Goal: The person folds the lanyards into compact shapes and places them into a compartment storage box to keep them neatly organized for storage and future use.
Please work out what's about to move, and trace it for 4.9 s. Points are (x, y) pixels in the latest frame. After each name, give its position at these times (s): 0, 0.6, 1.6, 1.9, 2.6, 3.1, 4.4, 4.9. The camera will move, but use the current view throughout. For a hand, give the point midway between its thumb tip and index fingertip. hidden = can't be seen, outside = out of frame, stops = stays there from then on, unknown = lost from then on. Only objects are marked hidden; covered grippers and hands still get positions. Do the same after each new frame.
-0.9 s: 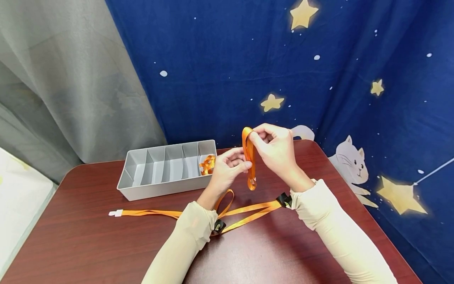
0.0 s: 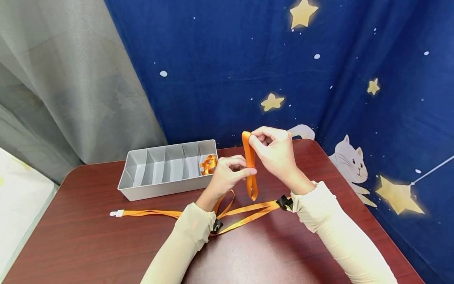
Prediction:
orange lanyard with white clip: (250, 164) (247, 166) (240, 158) (238, 158) (235, 153) (235, 153) (234, 154) (231, 156)
left hand: (250, 171) (244, 173) (229, 150) (228, 145) (224, 134) (231, 135) (233, 141) (228, 138)
right hand: (245, 137) (246, 140) (244, 170) (241, 178) (237, 164) (235, 153) (225, 164) (225, 172)

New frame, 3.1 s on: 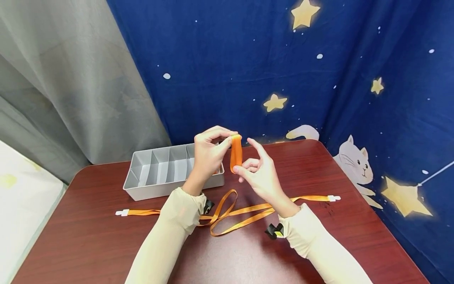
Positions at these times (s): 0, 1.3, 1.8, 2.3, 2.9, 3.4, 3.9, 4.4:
orange lanyard with white clip: (236, 154) (236, 154) (233, 156) (235, 161) (239, 157) (242, 155) (245, 152) (245, 151)
left hand: (233, 136) (235, 141) (230, 139) (229, 140) (228, 143) (229, 145) (233, 150) (234, 154)
right hand: (236, 154) (227, 164) (226, 172) (228, 180) (237, 173) (241, 167) (242, 159) (244, 155)

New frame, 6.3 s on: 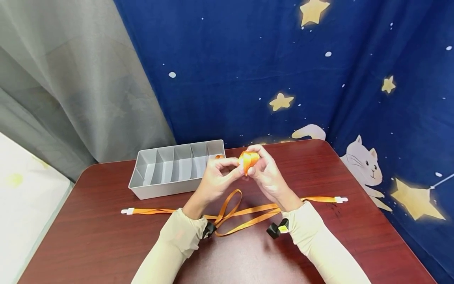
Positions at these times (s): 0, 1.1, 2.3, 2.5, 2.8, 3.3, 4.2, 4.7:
orange lanyard with white clip: (248, 160) (197, 148) (201, 161) (203, 161) (204, 163) (204, 163) (203, 160) (199, 163)
left hand: (243, 169) (195, 153) (194, 167) (195, 167) (195, 167) (196, 165) (199, 161) (224, 162)
right hand: (245, 160) (221, 170) (216, 173) (216, 174) (217, 175) (216, 175) (217, 174) (225, 168)

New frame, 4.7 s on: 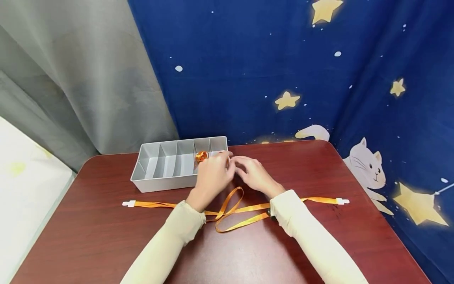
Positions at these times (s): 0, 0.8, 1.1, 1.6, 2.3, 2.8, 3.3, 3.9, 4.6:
orange lanyard with white clip: (266, 209) (266, 209) (271, 208) (270, 205) (269, 201) (265, 199) (263, 192) (268, 187) (267, 183)
left hand: (228, 160) (262, 215) (259, 214) (254, 208) (251, 203) (249, 201) (260, 193) (262, 188) (254, 184)
right hand: (228, 165) (265, 187) (270, 199) (275, 206) (270, 206) (271, 201) (269, 195) (269, 191) (271, 183)

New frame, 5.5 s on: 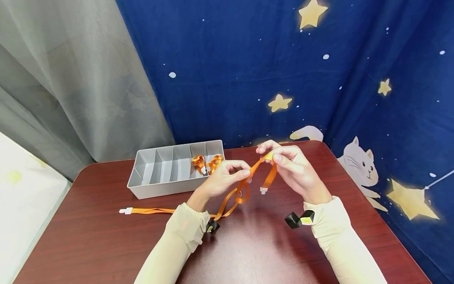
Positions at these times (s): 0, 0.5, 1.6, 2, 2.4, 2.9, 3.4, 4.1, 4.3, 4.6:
orange lanyard with white clip: (255, 167) (250, 164) (250, 171) (253, 183) (253, 186) (251, 184) (254, 184) (250, 175) (245, 174) (237, 167)
left hand: (248, 176) (243, 172) (247, 178) (253, 193) (254, 197) (246, 194) (249, 194) (246, 183) (241, 177) (230, 164)
right hand: (266, 159) (258, 154) (253, 156) (249, 163) (247, 167) (249, 169) (254, 157) (251, 160) (248, 164) (242, 172)

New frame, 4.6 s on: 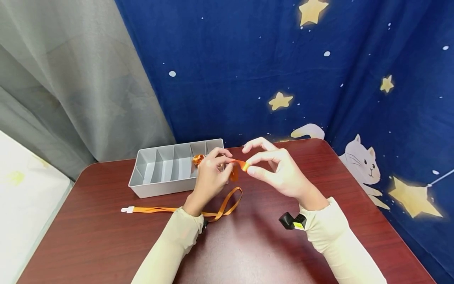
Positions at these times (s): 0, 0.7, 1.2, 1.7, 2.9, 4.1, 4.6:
orange lanyard with white clip: (237, 166) (223, 160) (225, 158) (226, 154) (233, 150) (234, 164) (236, 167)
left hand: (231, 163) (208, 146) (212, 143) (216, 142) (224, 143) (222, 149) (223, 155)
right hand: (242, 171) (233, 184) (233, 177) (227, 176) (228, 154) (227, 183) (231, 180)

